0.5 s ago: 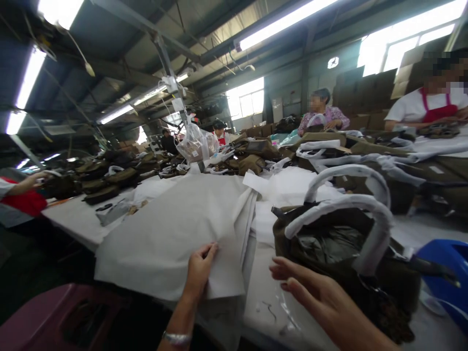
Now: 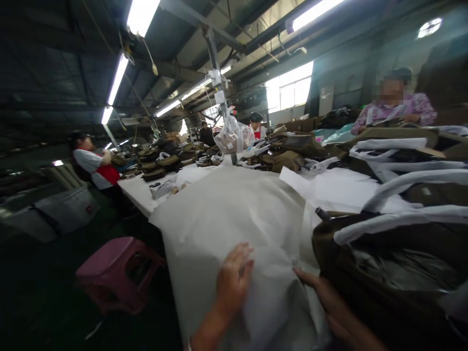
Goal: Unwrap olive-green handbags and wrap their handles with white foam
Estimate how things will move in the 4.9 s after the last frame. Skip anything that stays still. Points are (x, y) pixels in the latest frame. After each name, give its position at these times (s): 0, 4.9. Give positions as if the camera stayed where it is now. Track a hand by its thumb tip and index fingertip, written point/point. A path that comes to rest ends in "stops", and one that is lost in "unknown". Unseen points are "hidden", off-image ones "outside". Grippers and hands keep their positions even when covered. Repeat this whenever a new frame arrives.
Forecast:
olive-green handbag with foam-wrapped handles: (399, 278) (377, 259)
large grey stuffing paper sheet: (234, 249) (451, 312)
left hand: (256, 263)/(257, 253) (349, 249)/(337, 257)

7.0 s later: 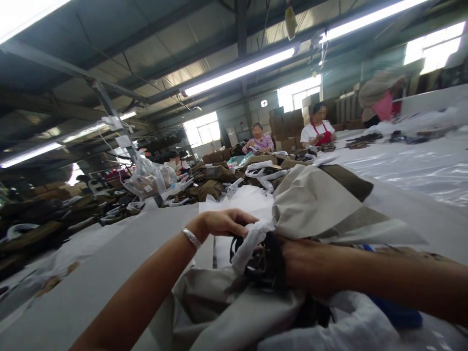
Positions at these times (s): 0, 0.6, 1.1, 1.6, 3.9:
olive-green handbag with foam-wrapped handles: (292, 312) (300, 318) (294, 329) (278, 305) (293, 306)
large grey stuffing paper sheet: (282, 283) (289, 288) (286, 287) (253, 276) (276, 280)
left hand: (249, 239)/(261, 238) (271, 248)/(267, 246) (265, 248)/(258, 248) (256, 257)/(262, 248) (254, 287)/(260, 258)
right hand: (282, 288)/(260, 284) (286, 275)/(276, 283) (301, 284)/(279, 287) (275, 245)/(263, 235) (273, 253)/(268, 267)

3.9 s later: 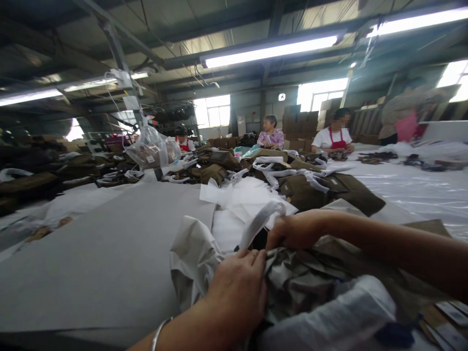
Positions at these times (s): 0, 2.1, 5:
olive-green handbag with foam-wrapped handles: (300, 307) (247, 350) (229, 286)
large grey stuffing paper sheet: (285, 278) (210, 255) hidden
left hand: (262, 281)/(269, 252) (195, 271)/(212, 258) (283, 334)/outside
right hand: (284, 250)/(276, 263) (247, 259)/(218, 246) unknown

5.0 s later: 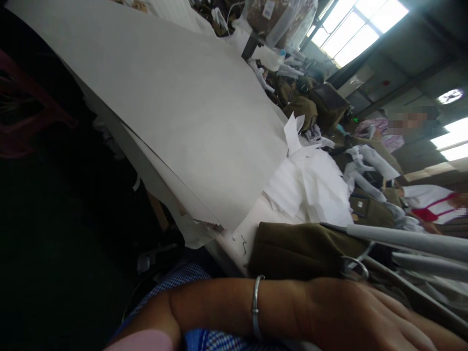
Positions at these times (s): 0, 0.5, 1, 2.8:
olive-green handbag with foam-wrapped handles: (344, 273) (349, 271) outside outside
large grey stuffing paper sheet: hidden hidden outside (442, 321)
left hand: outside outside (433, 281)/(385, 291) unknown

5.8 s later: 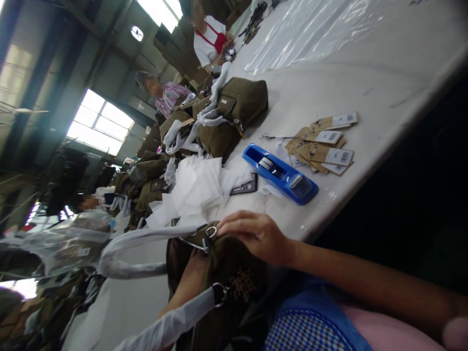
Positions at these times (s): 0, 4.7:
olive-green handbag with foam-wrapped handles: (216, 283) (195, 312)
left hand: (223, 258)/(225, 248) outside/(122, 347)
right hand: (231, 229)/(218, 234) (241, 257)/(240, 227)

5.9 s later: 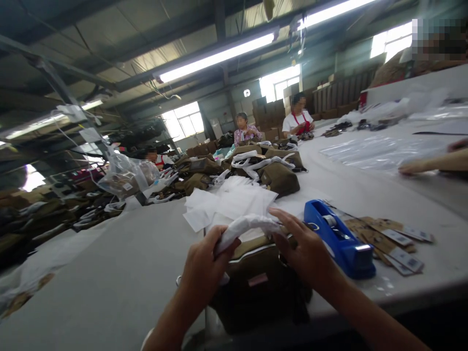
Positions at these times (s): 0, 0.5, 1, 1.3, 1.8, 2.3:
left hand: (237, 240)/(234, 241) (238, 220)/(234, 234) (236, 219)/(234, 220) (246, 232)/(241, 219) (239, 210)/(236, 231) (240, 230)/(241, 218)
right hand: (275, 233)/(268, 215) (272, 239)/(266, 224) (285, 249)/(271, 234) (274, 245)/(270, 221) (261, 235)/(253, 217) (265, 245)/(263, 233)

